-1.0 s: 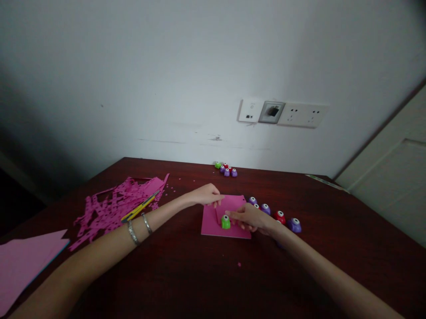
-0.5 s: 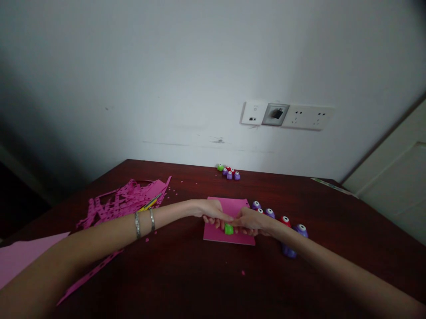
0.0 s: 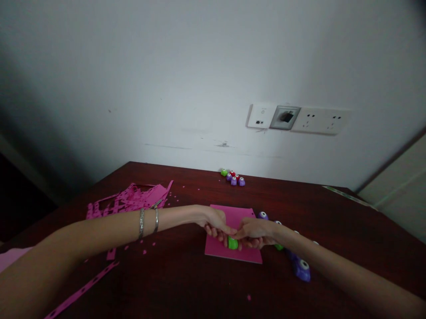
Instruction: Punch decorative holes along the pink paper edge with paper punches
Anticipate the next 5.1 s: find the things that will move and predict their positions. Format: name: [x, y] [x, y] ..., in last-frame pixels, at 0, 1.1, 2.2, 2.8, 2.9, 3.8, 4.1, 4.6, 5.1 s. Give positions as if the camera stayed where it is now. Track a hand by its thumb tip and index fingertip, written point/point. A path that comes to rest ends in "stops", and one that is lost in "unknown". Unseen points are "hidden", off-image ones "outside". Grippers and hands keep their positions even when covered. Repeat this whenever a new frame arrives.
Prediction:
green paper punch: [232, 243] [233, 244] [242, 254] [322, 264] stops
left hand: [240, 239]/[226, 244] [229, 223]/[229, 222] [229, 226]/[228, 222] [229, 225]/[227, 222] [229, 225]/[228, 222] [230, 224]/[228, 222] [231, 216]/[230, 213] [237, 217]/[234, 211] [235, 214]/[235, 212]

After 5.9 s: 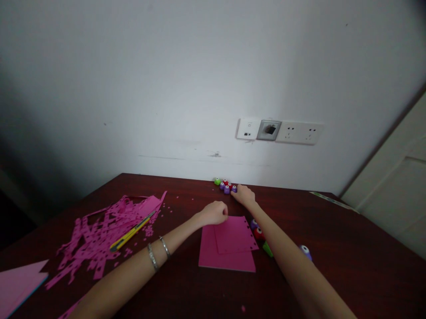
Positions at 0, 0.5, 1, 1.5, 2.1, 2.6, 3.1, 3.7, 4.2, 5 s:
purple paper punch: [234, 189] [238, 186] [255, 192] [265, 246] [264, 255] [260, 257] [253, 255] [251, 251] [249, 242] [248, 242]
small punched pink paper: [234, 235] [234, 235] [235, 235] [235, 235] [233, 233] [228, 231] [224, 219] stops
left hand: [224, 216]/[227, 220] [219, 218]/[225, 220] [219, 224]/[221, 224] [225, 230]/[223, 221] [219, 222]/[219, 225] [213, 223]/[213, 225] stops
right hand: [232, 192]/[237, 191] [236, 188]/[241, 190] [251, 194]/[258, 199] [262, 248]/[271, 256] [264, 259]/[267, 266] [259, 266]/[255, 259] [253, 262]/[253, 257] [250, 254]/[257, 260] [247, 245]/[254, 249] [246, 245]/[253, 250]

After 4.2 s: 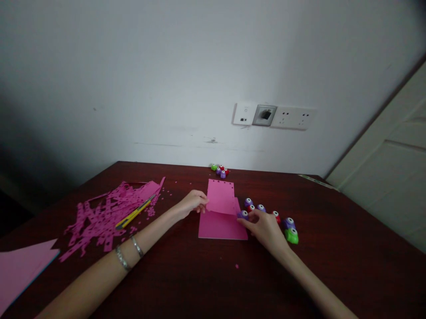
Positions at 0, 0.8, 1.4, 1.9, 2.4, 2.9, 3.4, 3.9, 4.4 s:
small punched pink paper: [221, 198] [221, 199] [222, 199] [224, 195] [226, 194] [226, 195] [226, 199] [224, 206] [223, 208]
left hand: [209, 203]/[208, 203] [209, 203]/[208, 204] [211, 204]/[210, 205] [212, 202]/[211, 203] [215, 202]/[212, 203] [216, 203]/[213, 204] [216, 207]/[212, 207] [214, 213]/[210, 212] [213, 213]/[216, 210]
right hand: [242, 218]/[247, 221] [240, 219]/[247, 223] [240, 218]/[246, 222] [242, 217]/[248, 221] [243, 215]/[251, 221] [243, 216]/[250, 220] [239, 219]/[245, 222] [237, 223]/[242, 226] [238, 226]/[242, 228]

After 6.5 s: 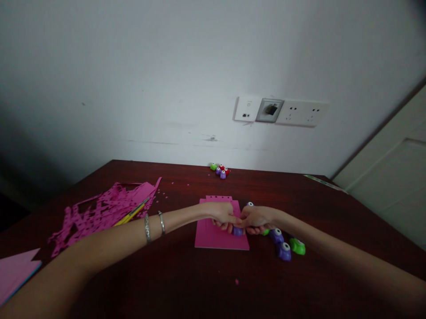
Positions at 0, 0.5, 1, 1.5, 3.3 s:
left hand: [245, 222]/[229, 233] [233, 215]/[227, 216] [216, 224]/[213, 214] stops
right hand: [231, 227]/[246, 234] [234, 225]/[248, 235] [235, 239]/[246, 242] [236, 234]/[244, 238] unknown

